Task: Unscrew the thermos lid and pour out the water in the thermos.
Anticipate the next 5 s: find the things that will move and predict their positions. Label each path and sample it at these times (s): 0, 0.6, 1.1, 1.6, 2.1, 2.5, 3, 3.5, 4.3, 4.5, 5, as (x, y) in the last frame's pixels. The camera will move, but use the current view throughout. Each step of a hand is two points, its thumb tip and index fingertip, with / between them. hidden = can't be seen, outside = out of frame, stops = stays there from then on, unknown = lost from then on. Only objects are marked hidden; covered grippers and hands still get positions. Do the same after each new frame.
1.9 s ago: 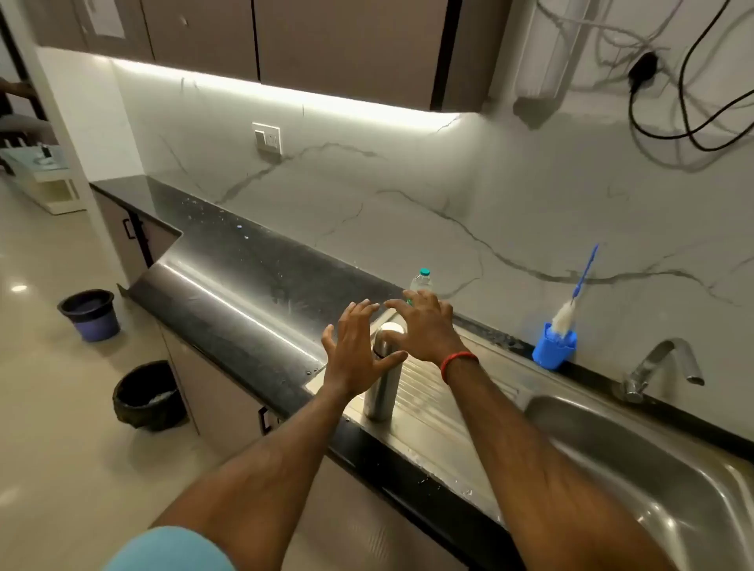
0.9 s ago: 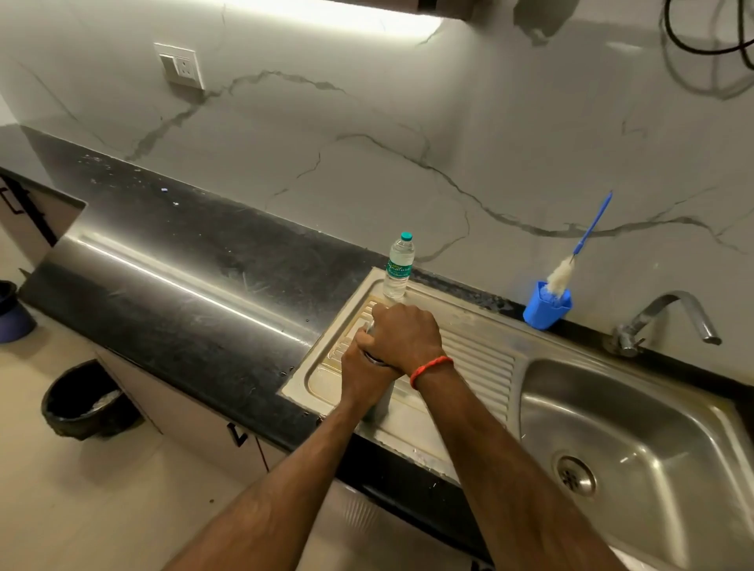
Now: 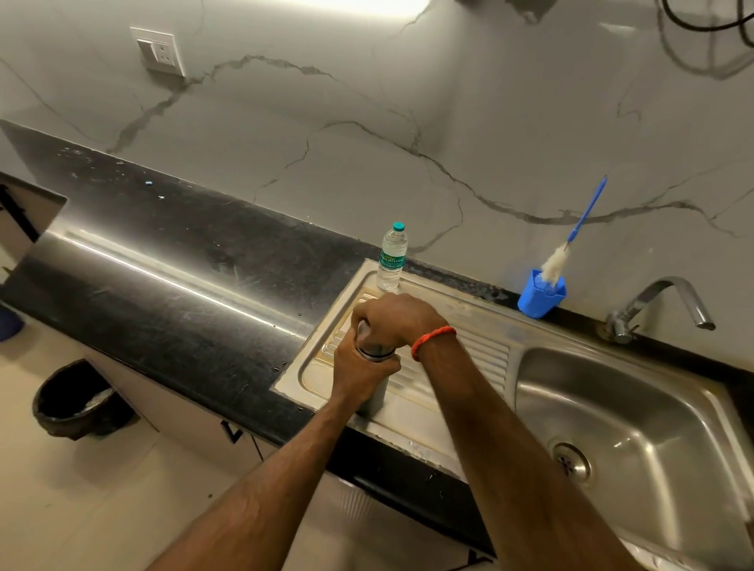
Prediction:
steel thermos cup lid: (371, 337) (372, 339) (373, 336) (374, 334) (410, 289) (405, 340) (403, 346) (400, 353) stops

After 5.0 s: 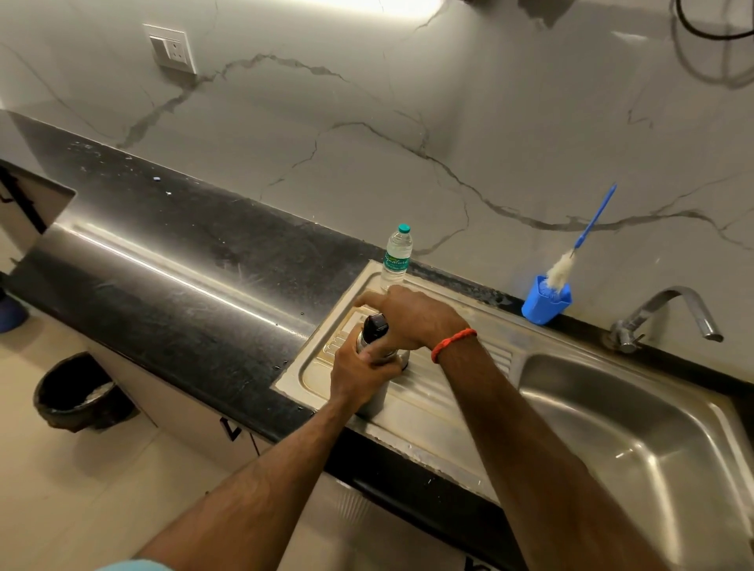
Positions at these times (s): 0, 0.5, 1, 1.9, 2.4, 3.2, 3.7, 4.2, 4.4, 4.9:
steel thermos body: (373, 386) (373, 386) (373, 385) (374, 372) (375, 369) (379, 368) (378, 369) (374, 369) (380, 353) (453, 374)
black thermos stopper: (375, 328) (376, 324) (376, 323) (389, 291) (430, 324) (431, 370) stops
left hand: (406, 362)/(384, 336) (404, 363)/(384, 333) (405, 363)/(381, 335) (404, 365)/(381, 336) (398, 369)/(377, 336) (393, 372)/(383, 340) (401, 369)/(364, 333) (401, 361)/(361, 332) (405, 348)/(372, 316) (478, 377)/(446, 336)
right hand: (366, 348)/(366, 313) (363, 342)/(368, 313) (355, 338)/(375, 315) (384, 311)/(374, 284) (433, 346)/(419, 319) (433, 387)/(422, 351) (389, 394)/(380, 337) (364, 387)/(373, 338) (369, 368)/(384, 321) (429, 377)/(463, 340)

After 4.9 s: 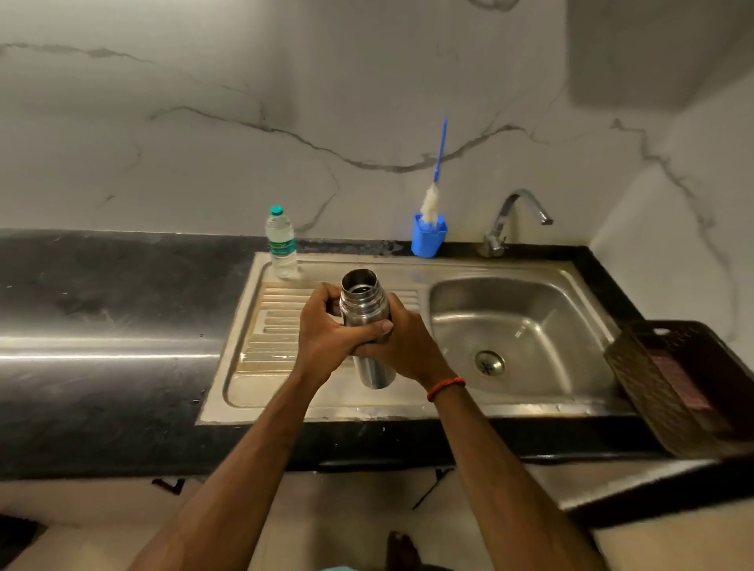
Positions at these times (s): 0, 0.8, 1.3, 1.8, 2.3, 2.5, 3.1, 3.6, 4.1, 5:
steel thermos body: (369, 333) (528, 343) (588, 346) (605, 311) (599, 334) (598, 345) (608, 349) (611, 349) (620, 355) (635, 361)
left hand: (389, 327)/(350, 302) (549, 332)/(510, 297) (582, 335)/(561, 299) (565, 307)/(548, 278) (519, 303)/(514, 284) (516, 304)/(511, 286) (517, 304)/(513, 283) (518, 305)/(514, 284) (521, 312)/(518, 290) (531, 318)/(529, 295)
right hand: (349, 345)/(368, 299) (504, 342)/(525, 290) (571, 339)/(592, 289) (576, 312)/(601, 267) (569, 323)/(595, 281) (569, 330)/(593, 291) (577, 329)/(599, 295) (580, 328)/(599, 294) (588, 335)/(605, 297) (602, 341)/(612, 307)

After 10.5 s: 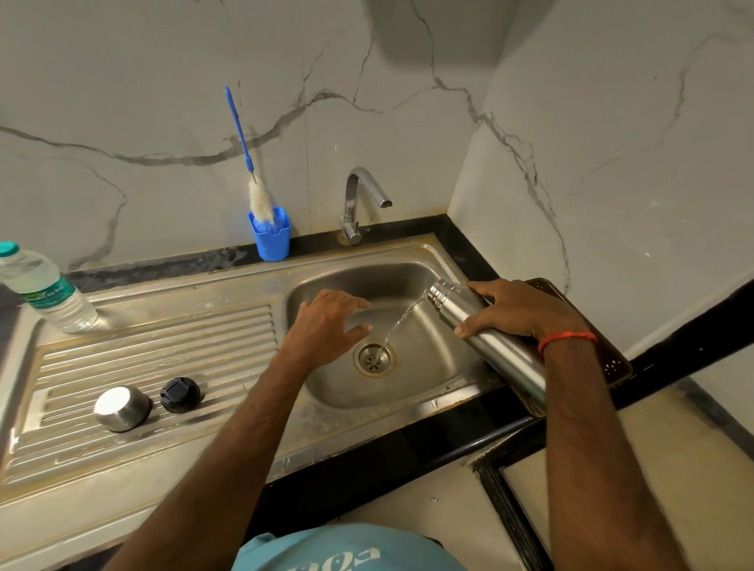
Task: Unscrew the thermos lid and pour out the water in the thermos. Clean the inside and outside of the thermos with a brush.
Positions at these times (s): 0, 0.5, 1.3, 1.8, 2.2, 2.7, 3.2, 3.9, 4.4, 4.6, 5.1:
steel thermos body: (500, 340) (501, 335) (512, 313) (510, 292) (504, 284) (477, 281) (386, 272) (229, 292) (191, 268) (193, 269) (200, 268)
blue and white bottle brush: (253, 175) (253, 175) (253, 175) (253, 175) (253, 175) (253, 175) (253, 175) (253, 175) (253, 175) (250, 175) (256, 141)
left hand: (371, 328)/(366, 301) (371, 328)/(366, 301) (369, 325)/(362, 287) (365, 323)/(355, 285) (371, 318)/(358, 286) (377, 330)/(359, 303) (381, 317)/(353, 276) (260, 289)/(216, 267) (222, 270)/(178, 248) (221, 272)/(181, 250) (228, 274)/(190, 251)
right hand: (458, 332)/(460, 289) (461, 332)/(464, 287) (472, 330)/(458, 269) (477, 309)/(445, 266) (474, 298)/(442, 269) (447, 298)/(417, 261) (365, 290)/(362, 236) (260, 238)/(252, 217) (228, 156)/(245, 143) (234, 141)/(244, 153) (242, 99)/(250, 115)

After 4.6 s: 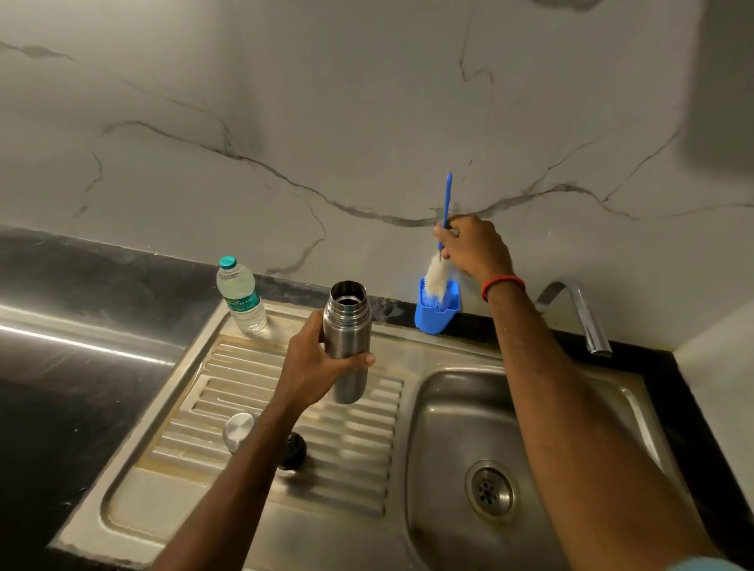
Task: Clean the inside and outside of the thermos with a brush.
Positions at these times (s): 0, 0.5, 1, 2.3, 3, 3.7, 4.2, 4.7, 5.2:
steel thermos body: (348, 344) (355, 343) (362, 377) (387, 482) (390, 460) (398, 464) (385, 466) (371, 472) (375, 469)
blue and white bottle brush: (441, 250) (462, 219) (536, 158) (536, 244) (451, 333) (468, 336) (423, 370) (442, 336) (434, 350)
left hand: (371, 360)/(346, 318) (377, 361)/(353, 320) (382, 400)/(363, 345) (425, 489)/(404, 426) (429, 467)/(401, 403) (433, 476)/(408, 411) (421, 481)/(395, 408) (415, 479)/(388, 410) (418, 476)/(391, 407)
right hand: (441, 219)/(445, 231) (469, 182)/(469, 196) (606, 84)/(574, 116) (606, 167)/(583, 211) (499, 291)/(482, 309) (518, 298)/(504, 319) (444, 348)/(441, 359) (463, 314)/(455, 336) (447, 339)/(441, 359)

